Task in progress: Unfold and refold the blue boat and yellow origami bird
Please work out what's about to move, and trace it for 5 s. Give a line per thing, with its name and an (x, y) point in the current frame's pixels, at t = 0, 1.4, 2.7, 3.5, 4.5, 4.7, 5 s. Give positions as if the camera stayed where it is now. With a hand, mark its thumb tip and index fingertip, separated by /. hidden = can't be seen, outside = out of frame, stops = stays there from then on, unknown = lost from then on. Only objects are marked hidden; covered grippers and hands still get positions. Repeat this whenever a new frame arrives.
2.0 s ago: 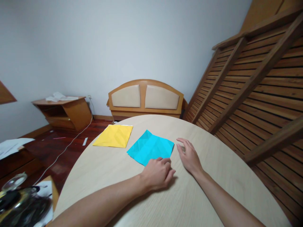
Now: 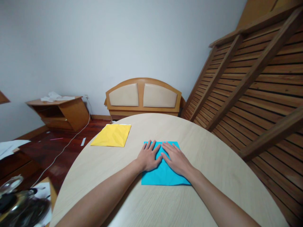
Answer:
blue origami paper: (163, 165) (159, 155) (163, 159) (163, 149) (164, 145) stops
left hand: (163, 157)/(161, 144) (153, 147)/(152, 138) (153, 149)/(152, 141) (160, 163)/(163, 153) (154, 152)/(153, 155) (154, 148)/(152, 151) (152, 144)/(152, 145)
right hand: (162, 153)/(161, 145) (162, 157)/(164, 145) (165, 162)/(163, 147) (169, 172)/(164, 150) (180, 156)/(177, 158) (181, 152)/(179, 157) (181, 147)/(185, 153)

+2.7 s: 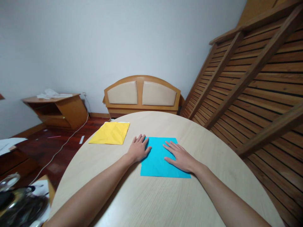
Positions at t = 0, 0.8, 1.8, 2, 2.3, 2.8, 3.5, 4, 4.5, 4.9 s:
blue origami paper: (162, 157) (162, 147) (163, 144) (163, 144) (164, 143) (162, 142) (162, 145) stops
left hand: (152, 147)/(150, 139) (159, 161)/(162, 151) (153, 150)/(152, 153) (152, 146)/(151, 149) (151, 142)/(151, 143) (151, 141)/(150, 141) (149, 141)/(146, 141) (148, 141)/(146, 135) (146, 140)/(145, 135) (158, 151)/(162, 143)
right hand: (164, 160)/(162, 146) (167, 169)/(163, 148) (179, 154)/(176, 156) (179, 150)/(178, 155) (180, 145)/(184, 151) (177, 144)/(177, 147) (177, 147)/(182, 154) (177, 147)/(177, 150) (176, 145)/(174, 144) (175, 146)/(174, 143)

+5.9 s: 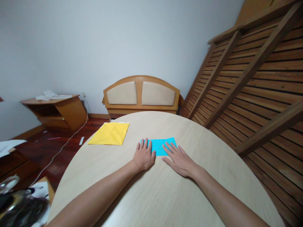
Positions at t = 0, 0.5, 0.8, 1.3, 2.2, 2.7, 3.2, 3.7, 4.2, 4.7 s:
blue origami paper: (160, 148) (162, 153) (164, 152) (161, 151) (161, 149) (161, 149) (158, 143) (160, 141) (166, 137) (165, 149)
left hand: (155, 152)/(151, 142) (161, 157)/(159, 145) (158, 153)/(153, 142) (155, 149)/(148, 139) (159, 158)/(161, 147) (160, 157)/(162, 156) (154, 149)/(154, 151) (154, 148)/(155, 148) (155, 143)/(155, 144) (154, 143)/(155, 143)
right hand: (161, 159)/(162, 146) (163, 156)/(163, 145) (172, 149)/(175, 139) (166, 155)/(167, 144) (167, 160)/(167, 145) unknown

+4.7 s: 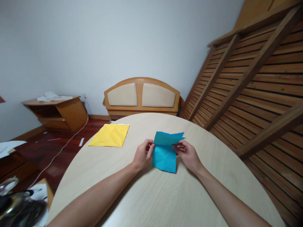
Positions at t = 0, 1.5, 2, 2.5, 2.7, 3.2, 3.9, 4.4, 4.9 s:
blue origami paper: (166, 151) (165, 164) (166, 155) (167, 153) (167, 154) (163, 154) stops
left hand: (154, 145)/(155, 146) (160, 150)/(160, 152) (160, 149)/(159, 146) (162, 150)/(160, 148) (161, 152)/(162, 144) (158, 151)/(159, 149) (160, 160)/(159, 146) (162, 165)/(163, 158) (159, 157)/(158, 159)
right hand: (173, 146)/(173, 147) (167, 148)/(167, 146) (166, 148)/(166, 149) (169, 144)/(169, 142) (172, 144)/(171, 141) (161, 159)/(159, 150) unknown

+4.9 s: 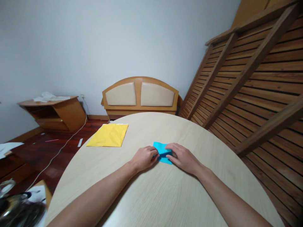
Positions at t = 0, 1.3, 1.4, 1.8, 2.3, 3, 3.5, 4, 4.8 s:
blue origami paper: (163, 153) (154, 147) (154, 147) (154, 147) (154, 147) (154, 147) (160, 145) (164, 144) (164, 141)
left hand: (158, 156)/(157, 158) (159, 159)/(160, 148) (159, 160)/(160, 149) (159, 160)/(160, 151) (160, 160)/(161, 155) (158, 157)/(159, 155) (155, 147)/(155, 144) (154, 146)/(155, 141) (155, 147)/(158, 145)
right hand: (167, 156)/(164, 150) (166, 166)/(161, 150) (166, 165)/(162, 150) (168, 165)/(162, 153) (167, 158)/(163, 153) (165, 159)/(163, 152) (170, 147)/(168, 148) (171, 145)/(172, 141) (172, 146)/(170, 144)

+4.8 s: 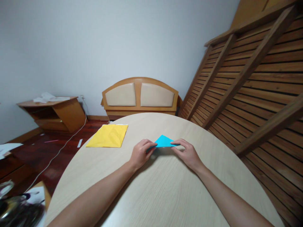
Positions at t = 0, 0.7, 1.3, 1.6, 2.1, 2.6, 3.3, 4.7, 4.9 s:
blue origami paper: (163, 142) (156, 149) (156, 148) (156, 147) (154, 150) (158, 153) (158, 150) (161, 146) (160, 146)
left hand: (155, 148)/(158, 145) (161, 155)/(163, 155) (159, 154)/(162, 153) (158, 153)/(160, 152) (161, 160)/(162, 160) (164, 177)/(169, 160) (159, 167)/(164, 154) (156, 153)/(156, 148) (154, 151)/(154, 142)
right hand: (171, 147)/(170, 144) (164, 155)/(163, 156) (173, 148)/(174, 150) (177, 143)/(177, 145) (163, 156)/(161, 154) (167, 155)/(165, 150) (165, 160)/(162, 159) (168, 155)/(166, 156) (167, 155)/(165, 153)

